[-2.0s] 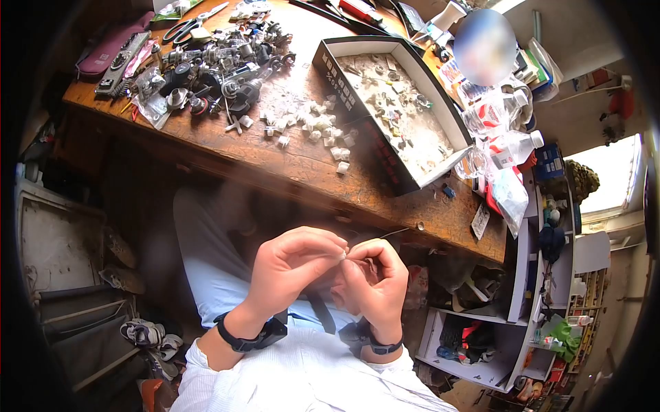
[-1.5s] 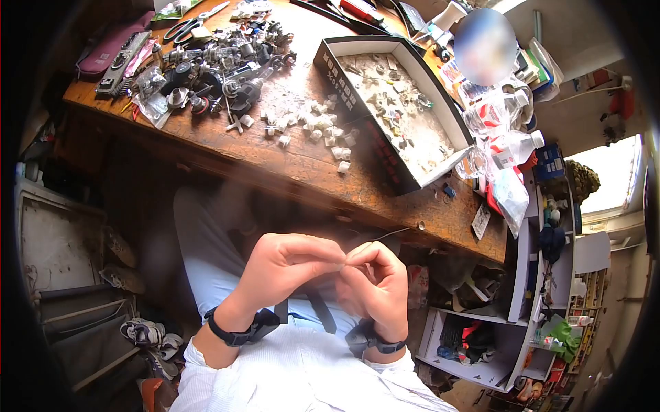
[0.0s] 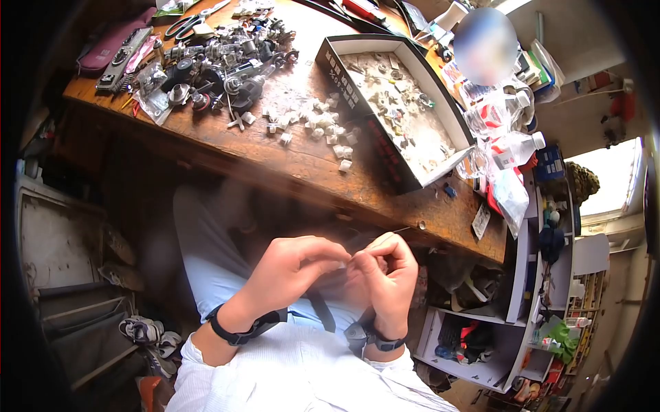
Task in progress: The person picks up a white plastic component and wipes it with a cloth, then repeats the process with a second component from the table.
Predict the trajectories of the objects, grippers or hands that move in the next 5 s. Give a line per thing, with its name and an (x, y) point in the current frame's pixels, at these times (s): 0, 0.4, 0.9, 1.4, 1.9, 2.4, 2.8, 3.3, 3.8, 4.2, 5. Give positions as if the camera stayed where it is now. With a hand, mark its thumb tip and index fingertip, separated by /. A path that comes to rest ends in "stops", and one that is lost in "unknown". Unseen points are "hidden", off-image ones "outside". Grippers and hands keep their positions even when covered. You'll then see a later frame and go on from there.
small white plastic component: (343, 265) (341, 255) (319, 200) (298, 144) (300, 147) (300, 147) (300, 147) hidden hidden hidden (357, 184)
small white plastic component: hidden hidden hidden hidden hidden (294, 179) (302, 182) (310, 172) (318, 163) (324, 157) (334, 185)
reddish-pink cloth: (356, 283) (360, 280) (361, 278) (366, 279) (366, 279) (364, 278) (358, 283) (360, 282) (369, 281) (357, 272) (356, 221)
left hand: (332, 265)/(342, 259) (334, 258)/(340, 246) (327, 250)/(333, 238) (288, 149)/(288, 128) (287, 146)/(292, 128) (293, 180)/(291, 154) (296, 185)/(297, 173) (296, 150)/(304, 134) (310, 129)/(317, 109) (315, 163)/(321, 147) (325, 191)/(327, 172)
right hand: (357, 254)/(366, 254) (358, 255)/(367, 257) (361, 253)/(371, 257) (372, 254)/(381, 258) (369, 255)/(378, 256) (365, 254)/(375, 256) (358, 258)/(369, 260) (360, 260)/(370, 261) (368, 259)/(378, 261) (356, 247)/(366, 246) (357, 187)/(358, 179)

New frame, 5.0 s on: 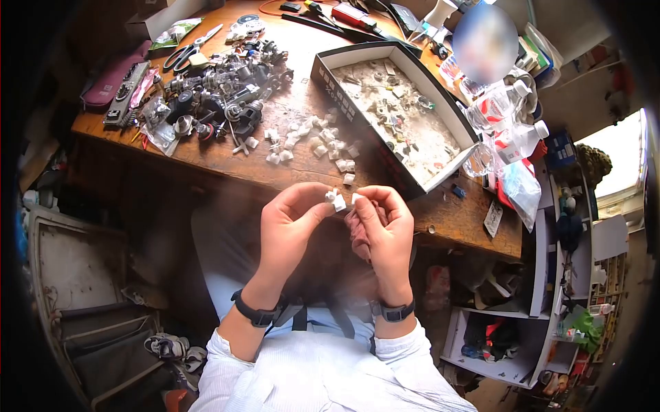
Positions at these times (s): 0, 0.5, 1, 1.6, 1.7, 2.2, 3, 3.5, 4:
small white plastic component: (357, 198) (345, 192) (366, 171) stops
small white plastic component: (336, 200) (329, 182) (338, 211) (349, 234) (349, 234) (350, 240) (350, 246) (351, 249) (344, 260)
reddish-pink cloth: (360, 233) (353, 229) (350, 244) (368, 251) (368, 251) (367, 256) (357, 269) (358, 271) (365, 268)
left hand: (329, 207)/(329, 189) (326, 191)/(324, 177) (333, 222)/(330, 201) (339, 241)/(347, 227) (339, 241)/(347, 226) (338, 245)/(346, 231) (341, 251)/(352, 234) (341, 254)/(349, 236) (330, 254)/(345, 247)
right hand: (358, 200)/(359, 192) (348, 200)/(348, 192) (353, 226)/(360, 205) (358, 237)/(370, 222) (358, 238)/(369, 223) (355, 246)/(366, 232) (355, 250)/(363, 243) (360, 253)/(366, 243) (374, 249)/(380, 245)

